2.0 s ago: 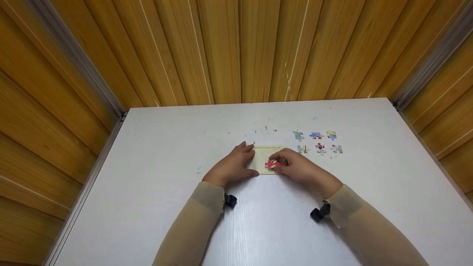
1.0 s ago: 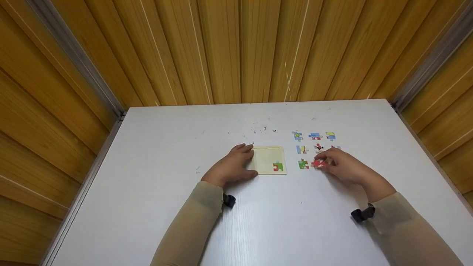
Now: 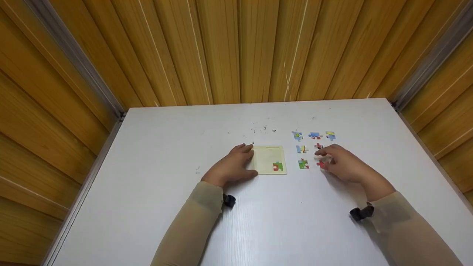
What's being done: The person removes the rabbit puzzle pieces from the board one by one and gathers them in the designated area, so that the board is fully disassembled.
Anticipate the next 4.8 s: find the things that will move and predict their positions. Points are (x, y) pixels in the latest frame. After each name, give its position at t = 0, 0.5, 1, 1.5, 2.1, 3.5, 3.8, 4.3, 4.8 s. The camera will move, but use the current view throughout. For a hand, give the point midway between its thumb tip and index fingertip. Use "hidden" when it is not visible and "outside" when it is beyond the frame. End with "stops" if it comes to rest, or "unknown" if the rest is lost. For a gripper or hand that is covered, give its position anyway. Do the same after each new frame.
right hand: (322, 164) (301, 156) (284, 158) (278, 164) (280, 168) stops

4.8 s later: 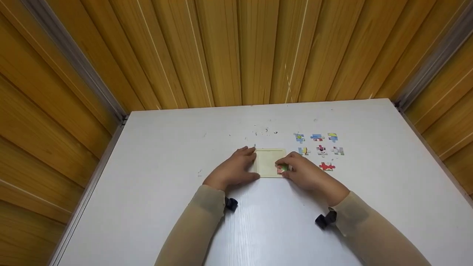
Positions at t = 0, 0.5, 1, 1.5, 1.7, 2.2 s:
green and red corner puzzle piece: (282, 168) (303, 163) (326, 162) (339, 162) (341, 163) (346, 166)
right hand: (282, 171) (303, 166) (327, 165) (339, 166) (342, 166) (347, 169)

